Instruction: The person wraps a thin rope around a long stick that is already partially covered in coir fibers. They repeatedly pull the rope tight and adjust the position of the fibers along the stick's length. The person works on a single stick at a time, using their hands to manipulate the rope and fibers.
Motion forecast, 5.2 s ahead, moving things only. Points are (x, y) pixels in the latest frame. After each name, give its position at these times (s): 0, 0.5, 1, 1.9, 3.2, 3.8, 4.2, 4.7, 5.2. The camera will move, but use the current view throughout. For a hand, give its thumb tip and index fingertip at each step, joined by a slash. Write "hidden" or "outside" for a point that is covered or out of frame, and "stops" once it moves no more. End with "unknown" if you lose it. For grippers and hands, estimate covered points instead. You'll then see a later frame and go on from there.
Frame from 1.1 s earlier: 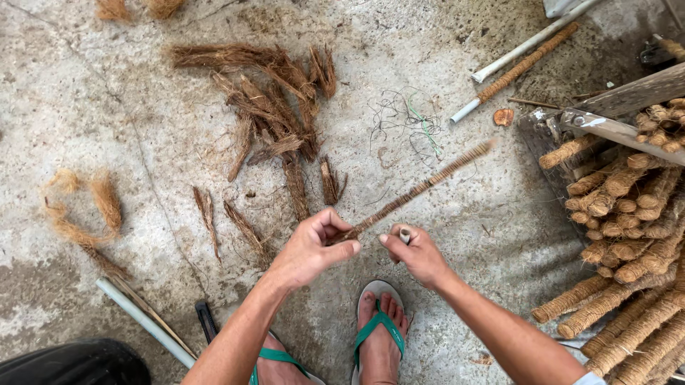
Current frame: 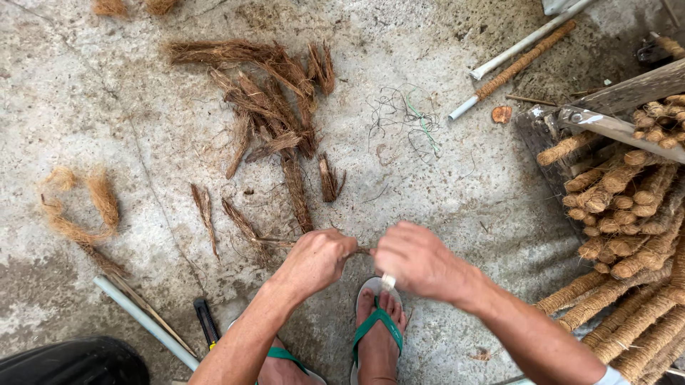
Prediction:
thin coir-wrapped stick: (362, 250) (411, 197) (367, 187) (422, 300) (393, 213) (407, 211) (393, 212) (390, 208) (421, 203)
small white tube spool of thin rope: (389, 281) (409, 228) (387, 295) (412, 223) (414, 243) (405, 245) (398, 243) (414, 242) (432, 238)
left hand: (337, 250)/(351, 250) (352, 243)/(349, 239) (332, 226)/(330, 224) (351, 288)/(352, 283) (365, 241)/(362, 240) (369, 247)/(370, 248) (366, 251)/(366, 249) (368, 250)/(367, 242) (389, 249)/(391, 243)
right hand: (371, 257)/(385, 264) (383, 234)/(401, 245) (362, 293)/(383, 302) (387, 228)/(409, 233) (384, 241)/(390, 233) (378, 243)/(381, 253) (376, 241)/(377, 242) (393, 239)/(392, 238) (405, 240)/(408, 231)

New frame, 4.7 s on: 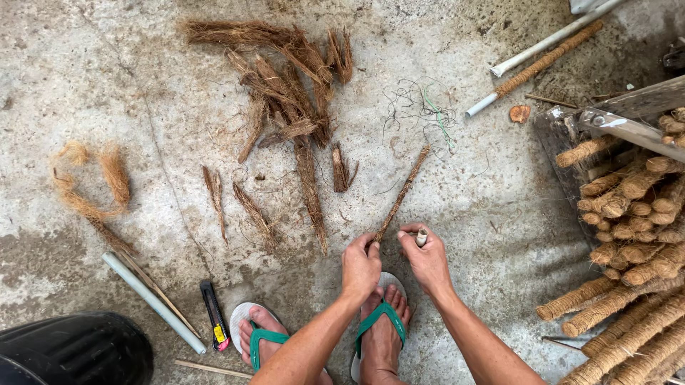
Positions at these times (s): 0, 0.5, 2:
thin coir-wrapped stick: (398, 202) (432, 198) (434, 184)
small white tube spool of thin rope: (422, 237) (441, 234) (421, 218)
left hand: (374, 244)/(373, 235) (396, 244)/(398, 238) (392, 239)/(394, 205)
right hand: (401, 234)/(399, 233) (412, 235)/(417, 227) (422, 220)/(421, 209)

